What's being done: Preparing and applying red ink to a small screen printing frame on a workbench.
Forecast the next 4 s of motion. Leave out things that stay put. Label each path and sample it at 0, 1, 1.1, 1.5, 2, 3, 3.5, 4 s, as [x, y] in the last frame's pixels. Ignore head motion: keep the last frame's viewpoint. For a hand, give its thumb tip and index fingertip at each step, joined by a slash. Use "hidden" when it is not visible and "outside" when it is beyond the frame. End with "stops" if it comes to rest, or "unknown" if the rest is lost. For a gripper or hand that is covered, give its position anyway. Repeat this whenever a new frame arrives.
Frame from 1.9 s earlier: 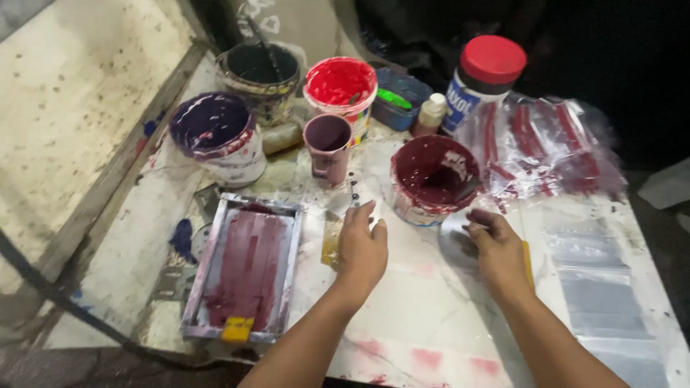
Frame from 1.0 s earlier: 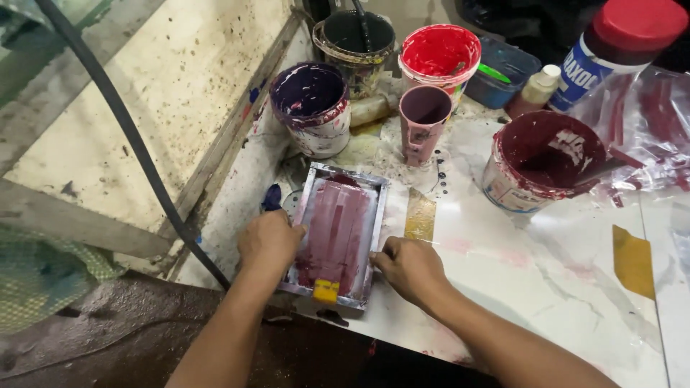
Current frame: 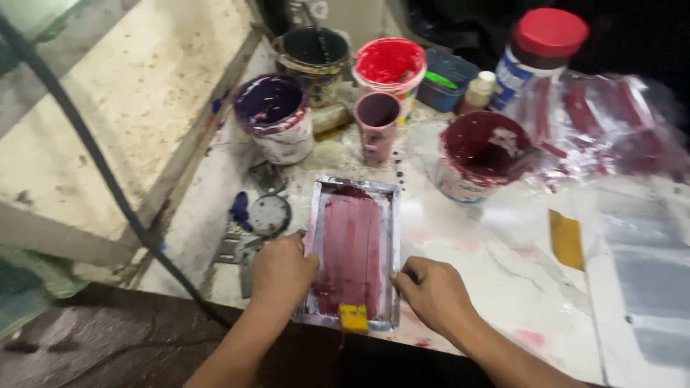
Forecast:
small metal screen printing frame with yellow squeegee: [351, 253] [489, 290] [491, 291] [495, 291] [497, 292] [509, 295] [512, 297] [519, 296]
left hand: [307, 257]/[298, 260] [441, 287]/[429, 294] [443, 287]/[430, 294] [448, 286]/[436, 294] [450, 288]/[438, 297] [458, 291]/[448, 301] [465, 293]/[457, 302] [471, 293]/[463, 301]
right hand: [395, 274]/[409, 290] [565, 340]/[571, 320] [563, 341]/[569, 320] [574, 346]/[575, 330] [568, 349]/[571, 331] [570, 353]/[576, 331] [571, 353]/[575, 330] [588, 354]/[586, 331]

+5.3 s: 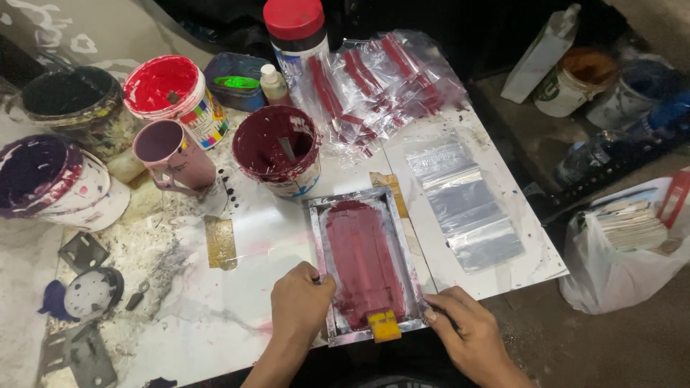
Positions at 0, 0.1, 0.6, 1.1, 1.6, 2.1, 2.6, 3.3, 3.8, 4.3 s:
left hand: [324, 280]/[321, 286] [325, 279]/[321, 286] [325, 279]/[322, 281] [325, 279]/[322, 287] [326, 278]/[323, 286] [328, 278]/[324, 284] [283, 285]/[279, 277] [334, 313]/[323, 287] [337, 315]/[326, 290] [341, 317]/[326, 291]
right hand: [429, 314]/[424, 294] [429, 314]/[423, 295] [430, 313]/[424, 294] [429, 313]/[425, 293] [430, 313]/[425, 294] [432, 311]/[426, 295] [429, 309]/[430, 300] [427, 309]/[426, 280] [422, 309]/[423, 279] [420, 308]/[420, 282]

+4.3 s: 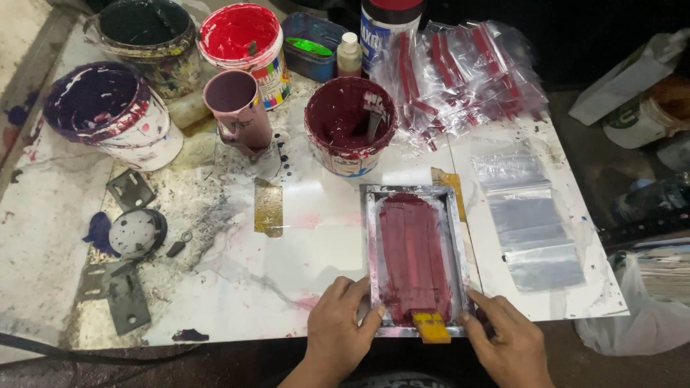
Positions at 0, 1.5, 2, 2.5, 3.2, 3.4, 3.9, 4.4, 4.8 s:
small metal screen printing frame with yellow squeegee: [415, 260] [408, 291] stops
bucket of dark red ink: [350, 124] [351, 127] [361, 173] [348, 233] [388, 215] [392, 219] [401, 229] stops
ink-covered stirring spatula: [373, 125] [380, 134] [396, 230] [374, 296] [413, 279] [412, 285] [423, 266] [425, 306] [422, 303]
left hand: [380, 308]/[368, 279] [313, 154]/[319, 143] [293, 171]/[327, 152] [276, 209]/[333, 187] [310, 188]/[369, 169] [316, 189]/[373, 180] [334, 197]/[368, 191] [319, 200]/[374, 193] [325, 195]/[371, 192]
right hand: [465, 316]/[469, 291] [380, 144]/[374, 123] [389, 195]/[383, 170] [402, 225]/[389, 199] [424, 340]/[442, 288] [422, 320]/[427, 293] [427, 295]/[429, 271] [435, 321]/[429, 299] [440, 321]/[433, 303]

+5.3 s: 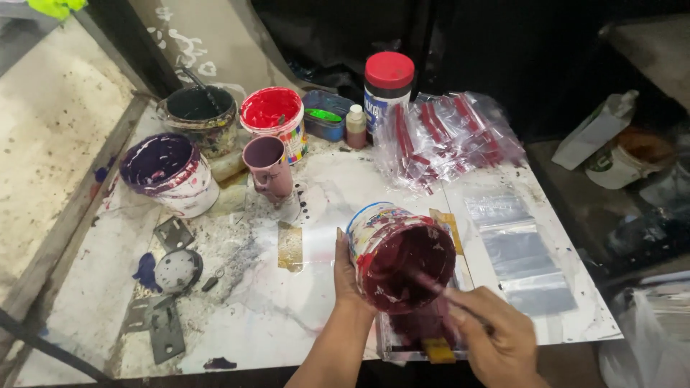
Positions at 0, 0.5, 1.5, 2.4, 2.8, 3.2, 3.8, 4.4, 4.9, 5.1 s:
ink-covered stirring spatula: [433, 286] [442, 278] [442, 275] [450, 280] [448, 285] [435, 299] [444, 289] [445, 279] [422, 297] [438, 299]
right hand: [457, 314]/[450, 292] [455, 305]/[453, 291] [459, 305]/[452, 291] [454, 309]/[456, 293] [459, 307]/[454, 295] [445, 317]/[438, 305] [449, 308]/[446, 291] [458, 307]/[450, 293] [457, 319]/[439, 306] [451, 311]/[442, 307]

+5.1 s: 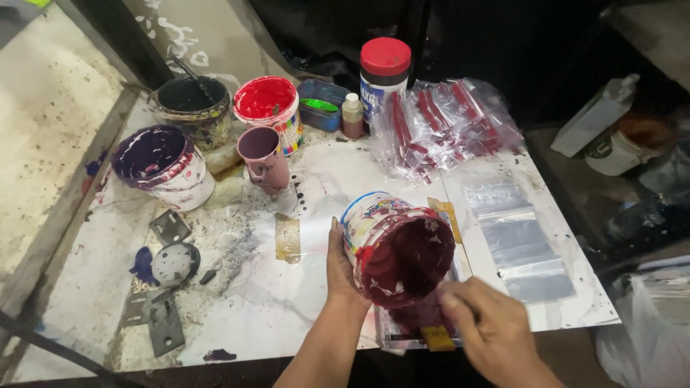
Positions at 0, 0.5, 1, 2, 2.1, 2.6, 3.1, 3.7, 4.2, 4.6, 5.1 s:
ink-covered stirring spatula: [436, 288] [432, 271] [427, 262] [426, 295] [423, 284] [436, 287] [437, 281] [424, 267] [428, 277] [416, 285] [435, 275]
right hand: [449, 299]/[440, 295] [469, 299]/[454, 282] [448, 297]/[441, 272] [444, 309]/[433, 298] [458, 308]/[442, 293] [447, 302]/[439, 290] [475, 315]/[459, 298] [433, 298]/[430, 276] [446, 302]/[435, 285] [436, 305]/[425, 290] [450, 306]/[442, 288]

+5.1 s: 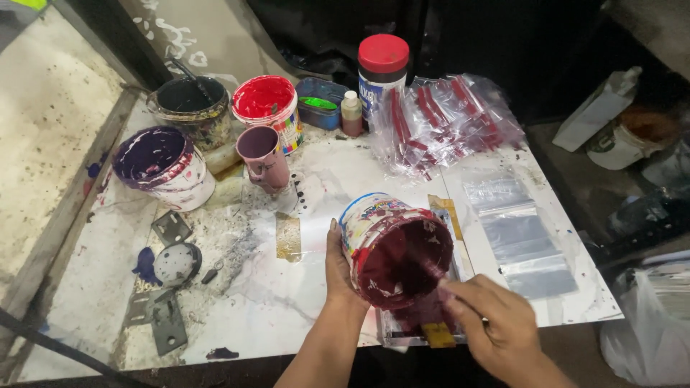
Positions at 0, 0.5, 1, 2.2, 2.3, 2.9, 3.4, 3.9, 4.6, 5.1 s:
ink-covered stirring spatula: [436, 273] [446, 266] [421, 290] [424, 296] [425, 285] [424, 285] [442, 264] [435, 279] [419, 288] [434, 292]
right hand: [450, 304]/[442, 286] [459, 294]/[452, 277] [450, 310]/[434, 295] [443, 311]/[432, 299] [459, 310]/[444, 293] [461, 305]/[444, 294] [463, 305]/[459, 287] [447, 308]/[444, 293] [445, 311]/[431, 296] [443, 304]/[438, 294]

